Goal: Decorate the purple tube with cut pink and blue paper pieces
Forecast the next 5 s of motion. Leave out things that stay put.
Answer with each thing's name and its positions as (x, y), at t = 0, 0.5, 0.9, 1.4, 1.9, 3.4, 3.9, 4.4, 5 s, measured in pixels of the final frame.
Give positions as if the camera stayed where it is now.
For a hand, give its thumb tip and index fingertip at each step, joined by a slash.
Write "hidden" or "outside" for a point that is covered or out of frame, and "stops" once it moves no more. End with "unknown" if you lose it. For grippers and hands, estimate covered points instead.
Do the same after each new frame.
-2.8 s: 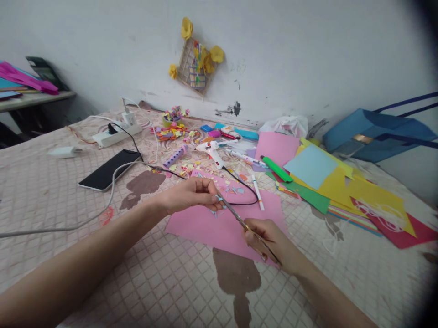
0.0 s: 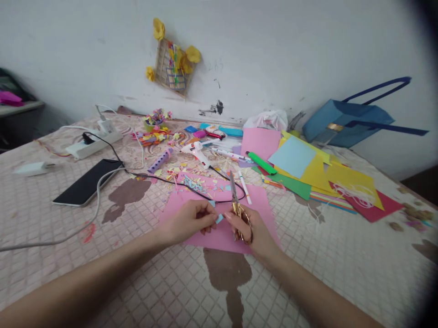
gold-handled scissors: (236, 204) (236, 203) (234, 204) (234, 206) (227, 218) stops
small light blue paper piece: (220, 219) (220, 216) (221, 219) (214, 199) (209, 194) stops
left hand: (221, 218)/(216, 224) (222, 218)/(218, 222) (224, 221)/(218, 225) (215, 201)/(211, 206) (211, 196)/(207, 200) stops
right hand: (227, 214)/(228, 220) (226, 214)/(228, 220) (224, 216)/(228, 222) (232, 211)/(226, 223) (221, 223)/(225, 234) (221, 224)/(229, 237) stops

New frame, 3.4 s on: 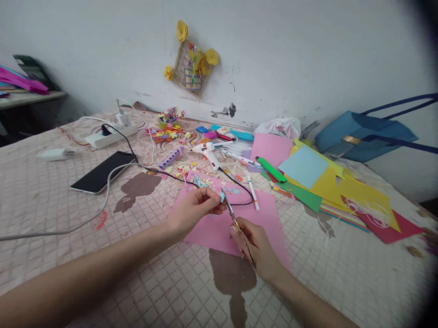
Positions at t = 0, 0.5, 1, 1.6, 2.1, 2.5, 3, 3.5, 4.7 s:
gold-handled scissors: (236, 224) (236, 224) (236, 224) (237, 223) (236, 218) (245, 210) (241, 214) (234, 222) (232, 222)
small light blue paper piece: (222, 196) (222, 197) (222, 196) (222, 195) (222, 197) (230, 215) (226, 203) (223, 196) (221, 196)
left hand: (222, 197)/(218, 203) (222, 198)/(220, 203) (222, 198)/(219, 203) (222, 197)/(218, 201) (223, 200)/(218, 203) (230, 216)/(227, 220) (226, 203)/(223, 209) (219, 197)/(219, 203) (219, 196)/(218, 202)
right hand: (231, 227)/(237, 240) (230, 228)/(236, 240) (230, 227)/(237, 241) (230, 227)/(239, 241) (235, 221)/(232, 236) (234, 222)/(232, 223) (239, 219)/(235, 234) (230, 227)/(234, 241) (227, 227)/(232, 240)

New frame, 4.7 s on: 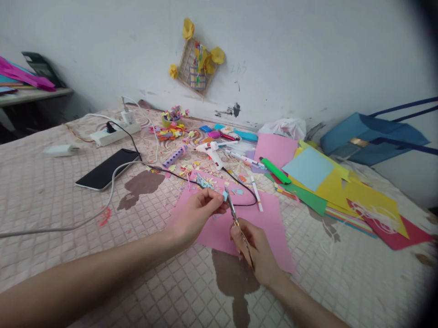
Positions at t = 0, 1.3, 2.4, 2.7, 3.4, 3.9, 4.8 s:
gold-handled scissors: (236, 223) (236, 223) (236, 223) (236, 223) (249, 209) (249, 209) (247, 215)
small light blue paper piece: (225, 196) (225, 196) (224, 195) (224, 195) (236, 221) (236, 220) (231, 207)
left hand: (223, 196)/(222, 203) (223, 196)/(222, 203) (223, 196)/(222, 203) (223, 196)/(222, 203) (239, 220)/(233, 226) (237, 220)/(236, 222) (233, 208)/(228, 213)
right hand: (231, 228)/(236, 242) (231, 227)/(235, 241) (230, 228)/(235, 241) (230, 227)/(233, 241) (239, 220)/(240, 225) (242, 219)/(247, 229) (245, 217)/(239, 232)

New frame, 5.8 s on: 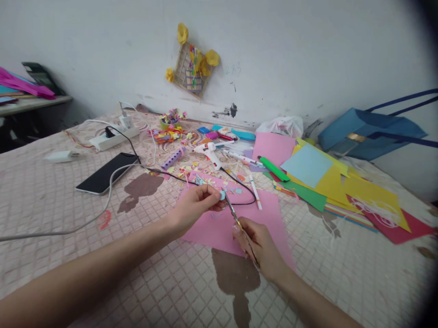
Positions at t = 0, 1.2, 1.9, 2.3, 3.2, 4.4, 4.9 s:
small light blue paper piece: (222, 195) (220, 196) (229, 238) (227, 229) (225, 196) stops
left hand: (224, 195)/(219, 199) (223, 196)/(218, 199) (233, 236)/(229, 239) (233, 226)/(229, 228) (224, 196)/(219, 200) stops
right hand: (232, 227)/(240, 240) (233, 226)/(240, 240) (231, 229)/(235, 233) (232, 231)/(234, 233) (233, 227)/(237, 239) (233, 226)/(241, 240) (232, 226)/(240, 241)

